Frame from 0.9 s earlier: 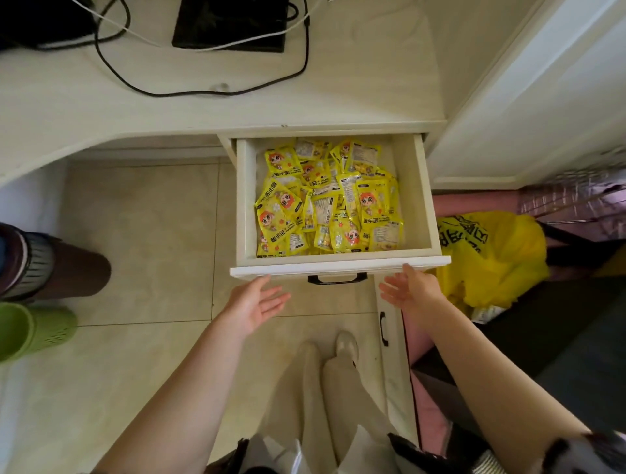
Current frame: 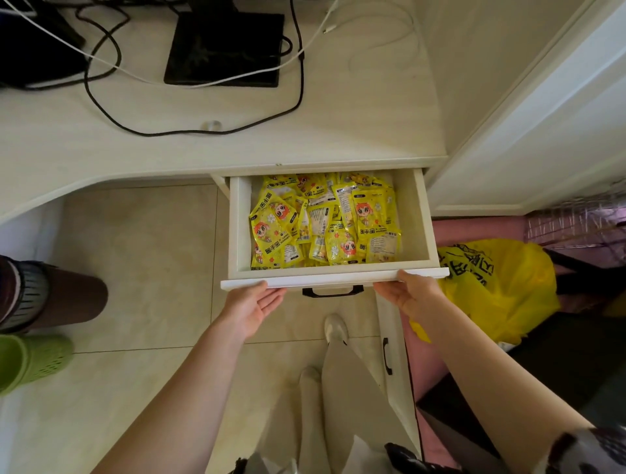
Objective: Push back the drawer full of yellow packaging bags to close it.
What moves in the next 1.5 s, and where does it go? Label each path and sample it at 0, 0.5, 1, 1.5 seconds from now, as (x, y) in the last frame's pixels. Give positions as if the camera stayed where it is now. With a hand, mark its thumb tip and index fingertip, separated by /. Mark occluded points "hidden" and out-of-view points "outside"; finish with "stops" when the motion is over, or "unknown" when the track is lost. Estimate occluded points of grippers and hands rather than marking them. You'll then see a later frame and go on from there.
white drawer with black handle: (332, 237) (330, 207) (328, 183) (324, 182)
left hand: (270, 285)/(274, 282) (268, 228)/(272, 230) (271, 189)/(275, 192) (274, 187)/(252, 187)
right hand: (394, 275)/(393, 275) (388, 222)/(389, 224) (378, 187)/(375, 180) (377, 184)/(384, 182)

